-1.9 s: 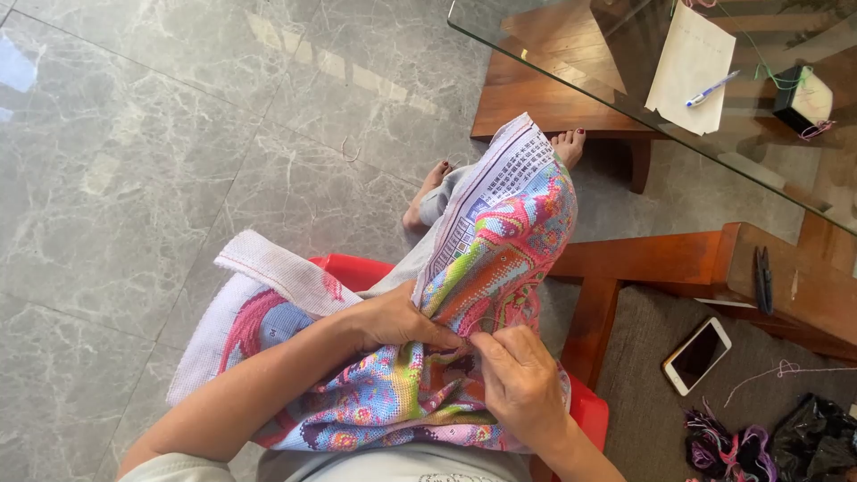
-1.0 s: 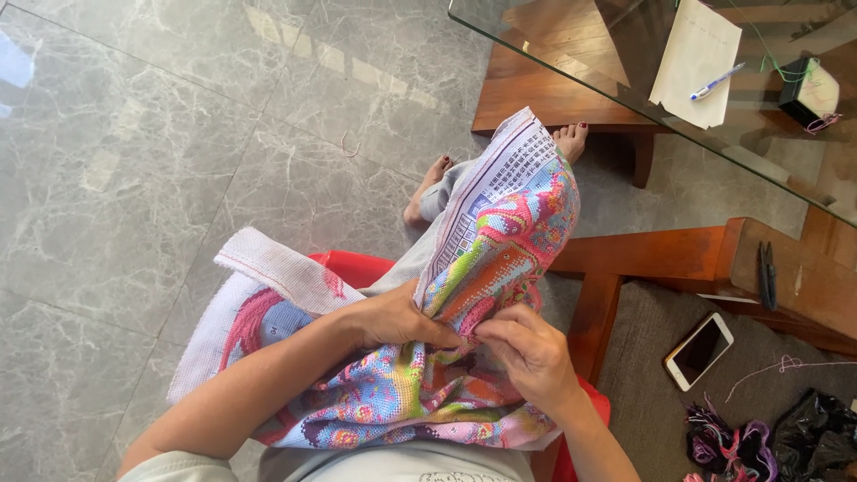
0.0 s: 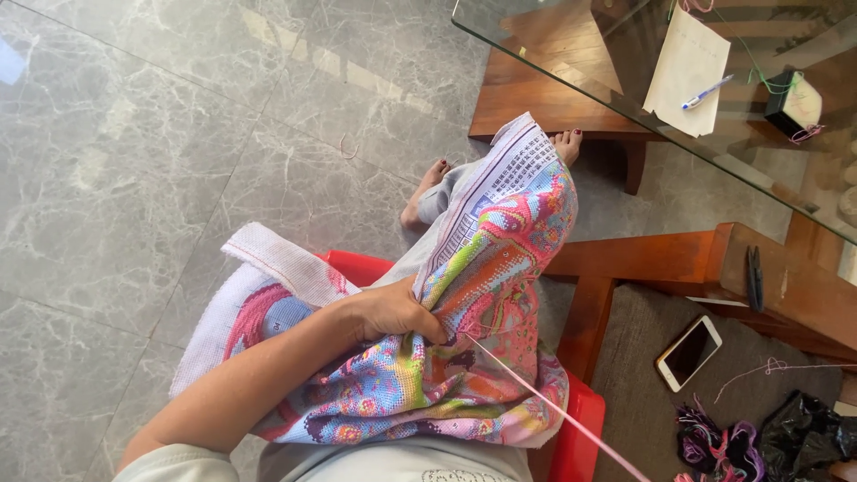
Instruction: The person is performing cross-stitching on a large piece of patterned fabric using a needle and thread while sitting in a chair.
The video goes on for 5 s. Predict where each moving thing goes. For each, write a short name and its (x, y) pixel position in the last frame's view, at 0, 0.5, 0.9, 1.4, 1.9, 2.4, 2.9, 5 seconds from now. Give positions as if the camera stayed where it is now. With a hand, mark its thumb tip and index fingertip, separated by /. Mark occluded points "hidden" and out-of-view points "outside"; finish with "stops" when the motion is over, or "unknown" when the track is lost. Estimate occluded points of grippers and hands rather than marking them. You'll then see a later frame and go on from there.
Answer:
needle with pink thread: (460, 344) (463, 343) (466, 342) (464, 340) (463, 342) (465, 337) (464, 337) (650, 373)

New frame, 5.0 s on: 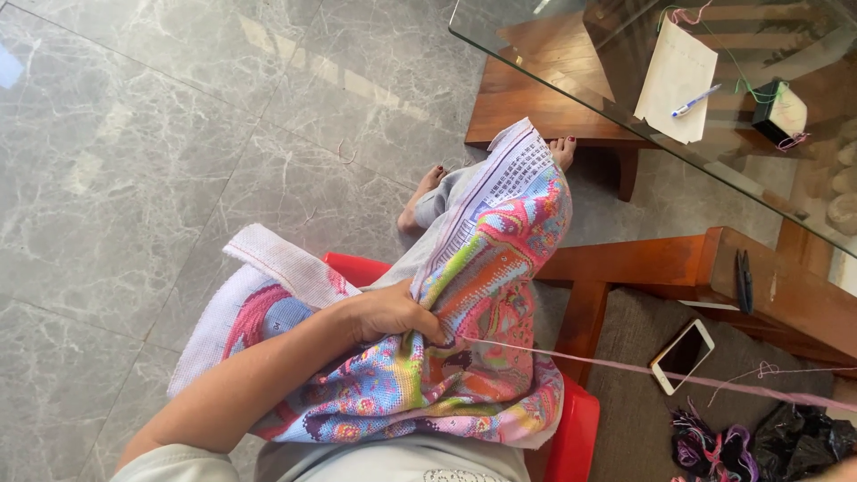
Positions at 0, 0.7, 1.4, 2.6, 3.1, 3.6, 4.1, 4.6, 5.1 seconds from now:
needle with pink thread: (649, 372) (488, 313) (468, 336) (472, 337) (458, 349) (554, 375) (643, 399) (465, 345) (465, 344)
right hand: (767, 364)/(787, 365) (493, 326)/(494, 321) (486, 349)/(472, 333) (486, 344)/(477, 333) (467, 352)/(464, 342) unknown

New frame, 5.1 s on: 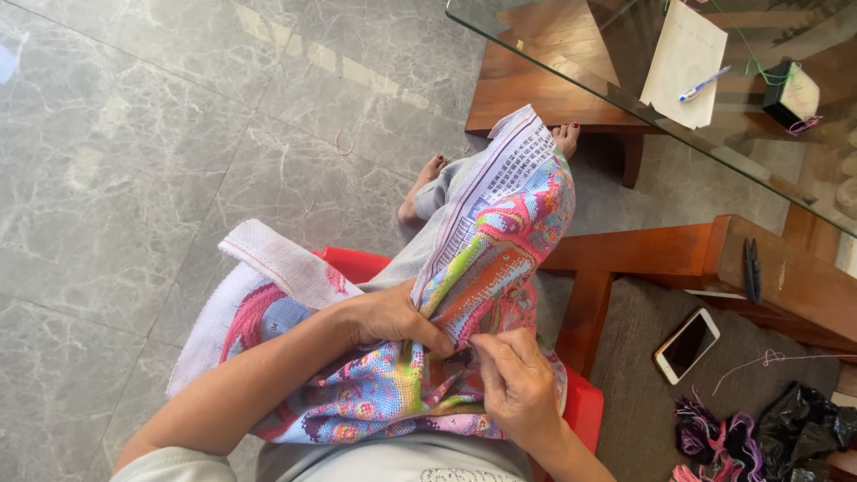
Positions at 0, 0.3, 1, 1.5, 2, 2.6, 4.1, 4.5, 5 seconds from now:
needle with pink thread: (470, 340) (466, 341) (465, 336) (471, 337) (470, 338) (469, 341) (457, 356) (454, 353) (577, 405)
right hand: (481, 348)/(474, 337) (483, 346)/(472, 336) (481, 336)/(473, 331) (482, 338)/(474, 333) (479, 336)/(472, 336) (480, 339)/(476, 334) (480, 347)/(469, 342) (470, 343)/(461, 342) (695, 476)/(697, 469)

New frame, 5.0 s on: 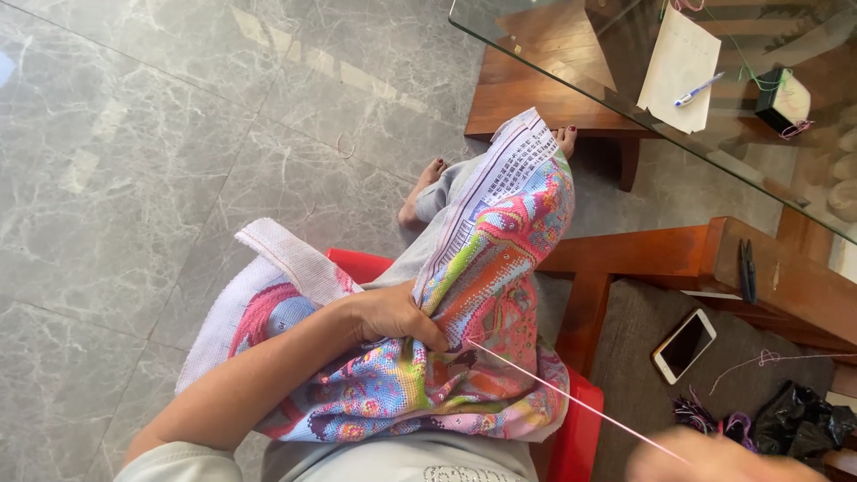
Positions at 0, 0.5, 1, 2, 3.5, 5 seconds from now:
needle with pink thread: (576, 400) (531, 346) (495, 302) (467, 340) (474, 343) hidden

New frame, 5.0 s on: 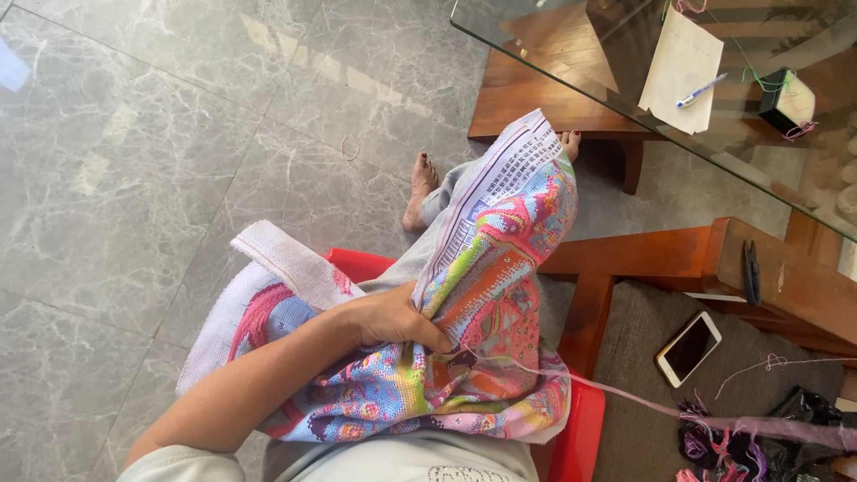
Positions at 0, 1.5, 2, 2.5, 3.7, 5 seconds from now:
needle with pink thread: hidden (457, 342) (467, 342) (481, 335) (460, 345) (462, 343)

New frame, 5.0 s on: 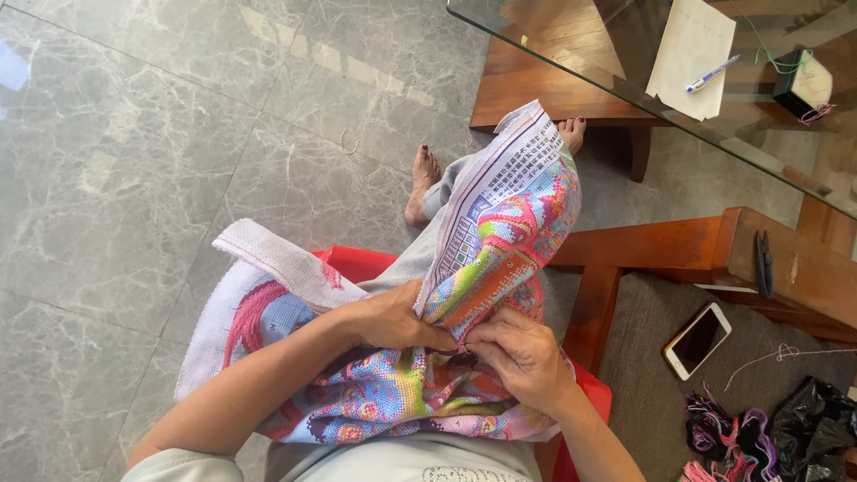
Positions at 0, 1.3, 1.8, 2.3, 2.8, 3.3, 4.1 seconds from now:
needle with pink thread: (466, 343) (463, 329) (471, 325) (479, 321) (486, 318) (467, 343) (461, 344)
left hand: (458, 346)/(464, 331) (464, 329)/(477, 317) (473, 329)/(466, 307) (456, 355)/(466, 321) (448, 349)/(469, 323) (454, 349)/(470, 324) (455, 354)/(468, 328)
right hand: (474, 342)/(470, 342) (458, 353)/(456, 346) unknown

